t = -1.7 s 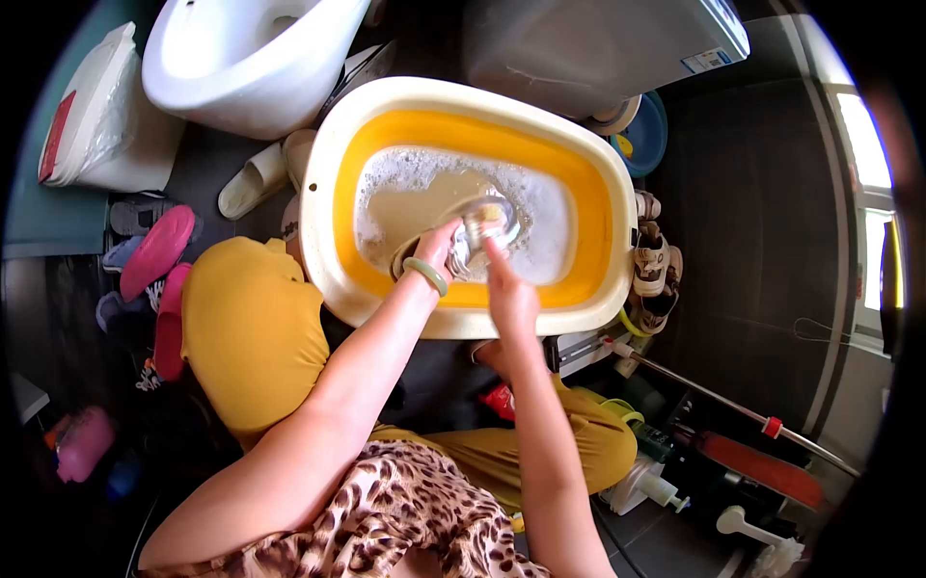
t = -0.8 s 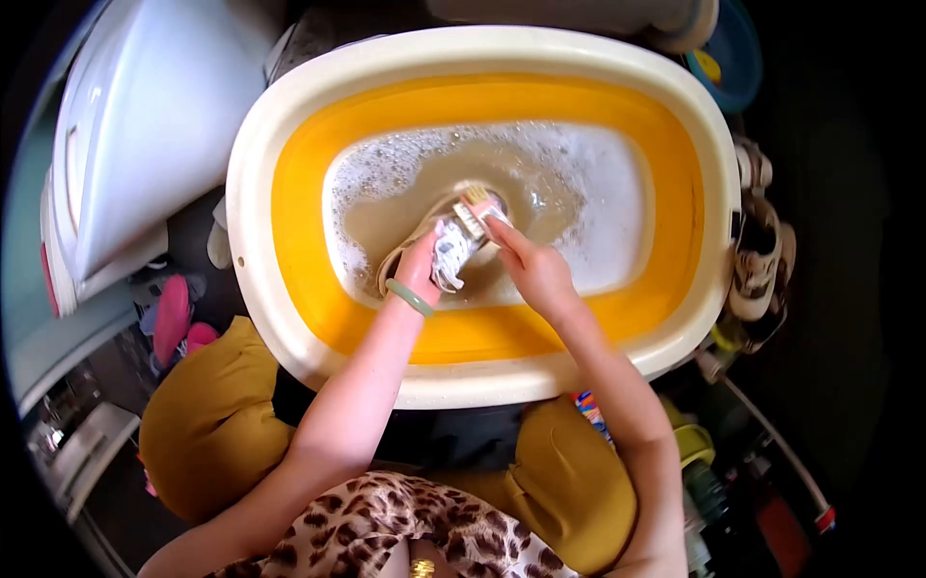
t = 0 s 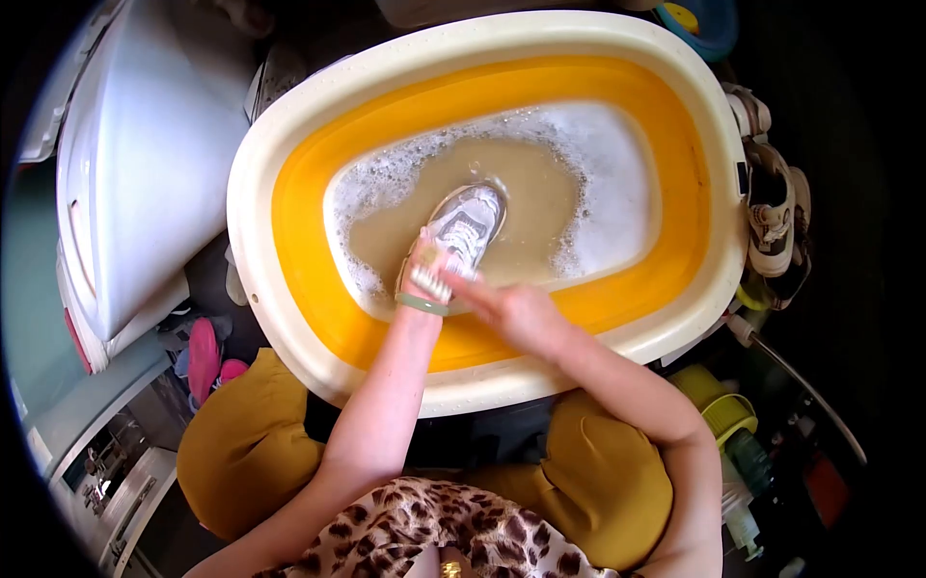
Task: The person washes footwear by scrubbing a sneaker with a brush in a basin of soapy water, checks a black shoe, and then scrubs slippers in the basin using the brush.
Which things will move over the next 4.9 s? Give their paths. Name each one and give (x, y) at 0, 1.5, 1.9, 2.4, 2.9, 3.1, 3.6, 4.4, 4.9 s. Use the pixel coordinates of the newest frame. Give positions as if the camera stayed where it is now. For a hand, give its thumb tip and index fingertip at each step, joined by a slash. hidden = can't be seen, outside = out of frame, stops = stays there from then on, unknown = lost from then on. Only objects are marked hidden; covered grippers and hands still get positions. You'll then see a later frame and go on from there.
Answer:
pink scrubbing brush: (450, 276) (444, 274) (456, 260) (496, 182) (491, 181) (467, 258) (473, 216) (477, 217) (506, 178)
left hand: (416, 202)/(446, 193) (403, 201)/(435, 186) (401, 200)/(439, 187) (406, 201)/(443, 183) (403, 202)/(440, 184) (402, 198)/(438, 183) (402, 201)/(438, 189) (402, 201)/(434, 185) (412, 192)/(464, 182)
right hand: (460, 282)/(436, 255) (463, 261)/(440, 241) (463, 261)/(437, 247) (503, 187)/(481, 160) (499, 189)/(478, 162) (486, 260)/(460, 242) (497, 222)/(470, 200) (498, 226)/(469, 204) (511, 199)/(490, 171)

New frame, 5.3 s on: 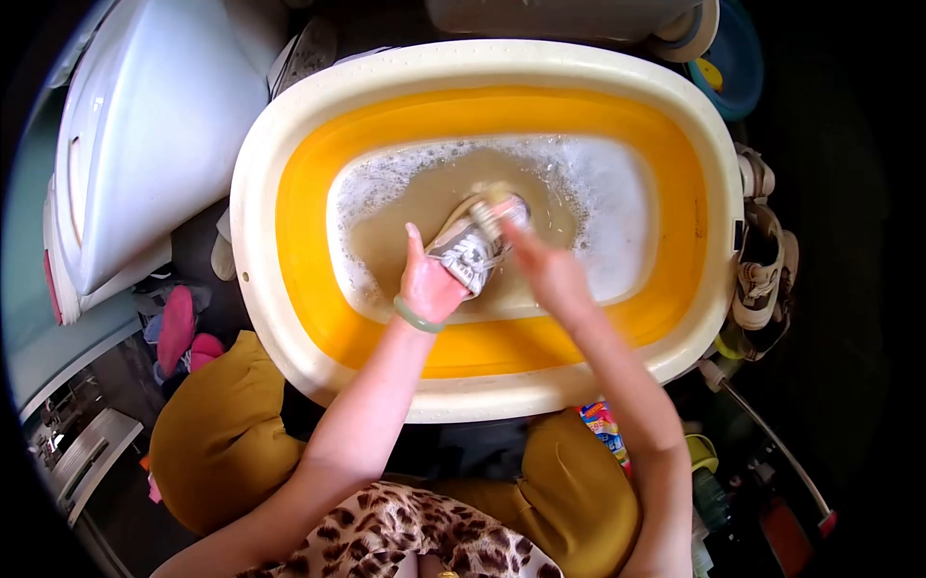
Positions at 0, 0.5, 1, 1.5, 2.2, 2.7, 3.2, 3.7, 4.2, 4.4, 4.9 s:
white and grey sneaker: (467, 249) (475, 238) (467, 244) (461, 240) (479, 234) (483, 237) (478, 246) stops
pink scrubbing brush: (509, 221) (462, 265) (511, 208) (545, 201) (462, 248) (457, 244) (566, 218) (541, 217) (554, 210) (488, 238) (528, 208)
left hand: (394, 199)/(463, 191) (390, 204)/(456, 200) (393, 203)/(459, 194) (449, 216)/(469, 207) (468, 222)/(476, 212) (477, 238)/(482, 234) (489, 251)/(488, 243) (484, 242)/(484, 226) (478, 229)/(483, 216) (469, 223)/(475, 206) (463, 216)/(468, 199)
right hand: (505, 231)/(491, 203) (474, 262)/(450, 237) (505, 228)/(490, 198) (532, 225)/(527, 192) (473, 266)/(452, 235) (477, 261)/(459, 226) (542, 234)/(536, 204) (533, 230)/(534, 198) (548, 208)/(553, 181) (492, 236)/(486, 208) (528, 219)/(516, 191)

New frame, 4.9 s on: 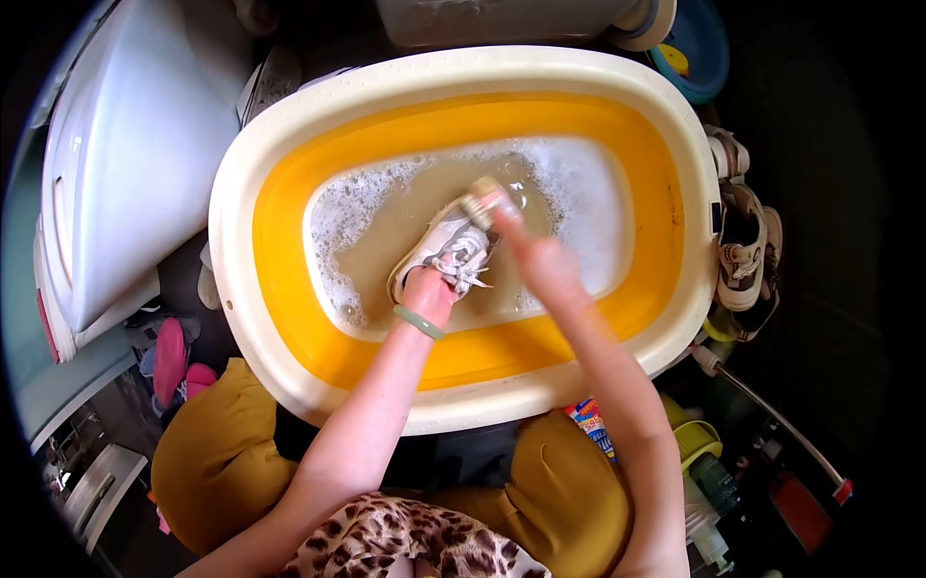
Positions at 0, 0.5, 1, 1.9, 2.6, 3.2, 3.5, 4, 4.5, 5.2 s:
white and grey sneaker: (451, 251) (450, 249) (468, 255) (475, 261) (462, 254) (464, 248) (472, 233) (469, 221) (465, 226) (463, 252)
pink scrubbing brush: (499, 212) (495, 213) (427, 276) (429, 293) (486, 247) (489, 262) (495, 260) (484, 253) (500, 193) (488, 202)
left hand: (435, 227)/(439, 210) (436, 223)/(443, 200) (444, 255)/(448, 242) (467, 273)/(473, 266) (443, 227)/(453, 214) (445, 235)/(453, 229) (433, 221)/(449, 214) (423, 218)/(452, 211) (421, 211)/(446, 204) (446, 179)/(460, 177)
right hand: (500, 223)/(486, 196) (488, 223)/(479, 198) (436, 289)/(420, 259) (440, 296)/(423, 275) (496, 262)/(483, 230) (501, 276)/(485, 247) (507, 267)/(493, 239) (500, 267)/(479, 246) (507, 204)/(492, 179) (496, 206)/(489, 176)

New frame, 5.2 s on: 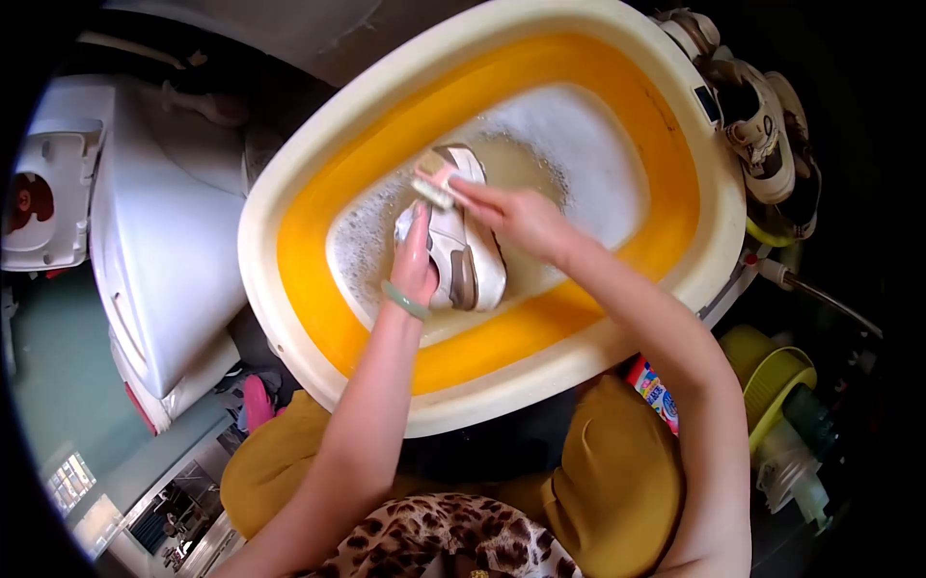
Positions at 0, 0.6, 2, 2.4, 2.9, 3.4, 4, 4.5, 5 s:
white and grey sneaker: (459, 238) (440, 230) (454, 249) (448, 252) (446, 247) (436, 240) (421, 226) (431, 234) (435, 239)
pink scrubbing brush: (453, 185) (459, 285) (454, 174) (480, 238) (477, 209) (464, 199) (470, 264) (488, 275) (491, 286)
left hand: (412, 181)/(432, 173) (377, 194)/(422, 182) (386, 194)/(433, 185) (379, 207)/(421, 195) (374, 203)/(417, 188) (365, 203)/(410, 187) (348, 201)/(396, 180) (364, 205)/(409, 191) (364, 207)/(413, 189)
right hand: (460, 186)/(445, 162) (482, 294)/(447, 271) (475, 181)/(449, 154) (503, 248)/(479, 223) (503, 217)/(473, 193) (484, 213)/(457, 183) (486, 276)/(459, 248) (507, 284)/(478, 255) (512, 303)/(483, 274)

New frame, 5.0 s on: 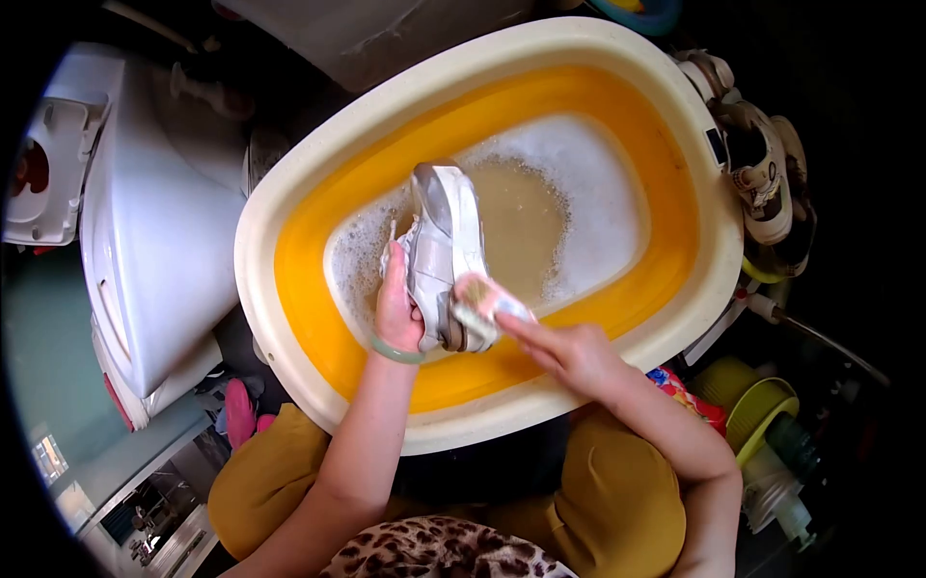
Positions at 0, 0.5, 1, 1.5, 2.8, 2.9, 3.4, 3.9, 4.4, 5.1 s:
white and grey sneaker: (444, 259) (448, 260) (432, 245) (432, 243) (454, 258) (461, 262) (464, 267) (465, 264) (456, 247) (458, 255)
pink scrubbing brush: (499, 311) (486, 257) (482, 283) (499, 329) (501, 266) (505, 206) (505, 158) (503, 158) (495, 227) (507, 168)
left hand: (376, 219)/(425, 206) (382, 219)/(430, 208) (364, 209)/(413, 195) (368, 211)/(421, 197) (394, 221)/(426, 207) (401, 223)/(436, 209) (405, 222)/(446, 210) (409, 220)/(443, 208) (416, 214)/(431, 199) (431, 227)/(441, 213)
right hand: (518, 328)/(493, 299) (502, 277)/(477, 246) (498, 299)/(472, 270) (523, 337)/(492, 314) (506, 285)/(488, 254) (510, 229)/(497, 196) (507, 195)/(494, 158) (506, 182)/(490, 144) (507, 256)/(483, 222) (509, 182)/(501, 151)

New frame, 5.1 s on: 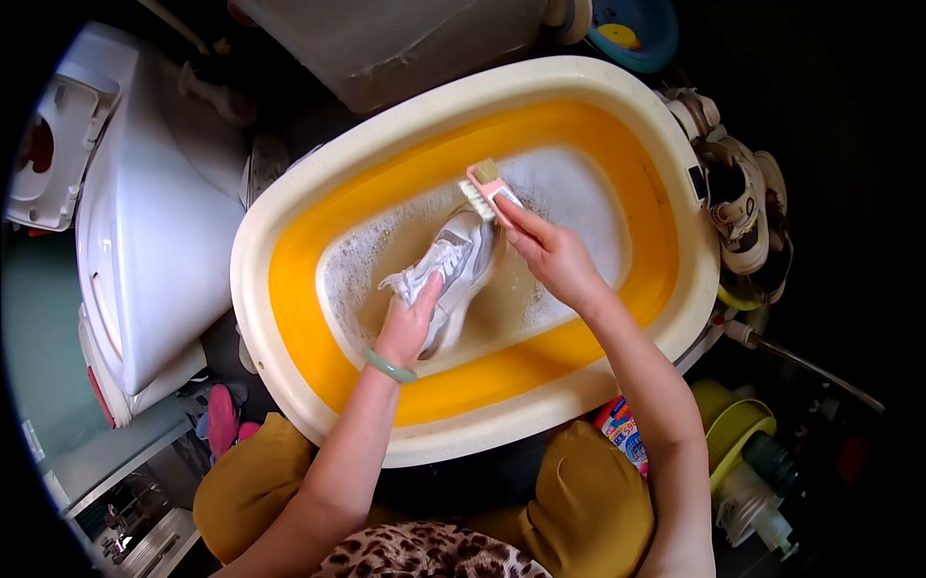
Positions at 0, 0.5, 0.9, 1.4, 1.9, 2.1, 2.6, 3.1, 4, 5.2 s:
white and grey sneaker: (447, 277) (434, 284) (439, 296) (443, 293) (446, 293) (446, 292) (442, 298) (461, 294) (449, 291) (449, 263)
pink scrubbing brush: (498, 198) (494, 232) (494, 256) (485, 251) (504, 257) (518, 269) (564, 237) (531, 227) (505, 215) (458, 221)
left hand: (424, 251)/(433, 237) (444, 279)/(439, 251) (442, 288)/(438, 268) (443, 283)/(440, 265) (444, 284)/(438, 263) (443, 286)/(438, 265) (407, 283)/(409, 265) (418, 270)/(424, 249) (404, 256)/(415, 244) (370, 230)/(414, 206)
right hand: (500, 212)/(493, 182) (505, 246)/(490, 219) (496, 259)/(483, 236) (487, 256)/(477, 234) (501, 266)/(494, 242) (513, 270)/(506, 247) (564, 258)/(553, 229) (533, 232)/(517, 207) (515, 211)/(501, 183) (471, 251)/(450, 215)

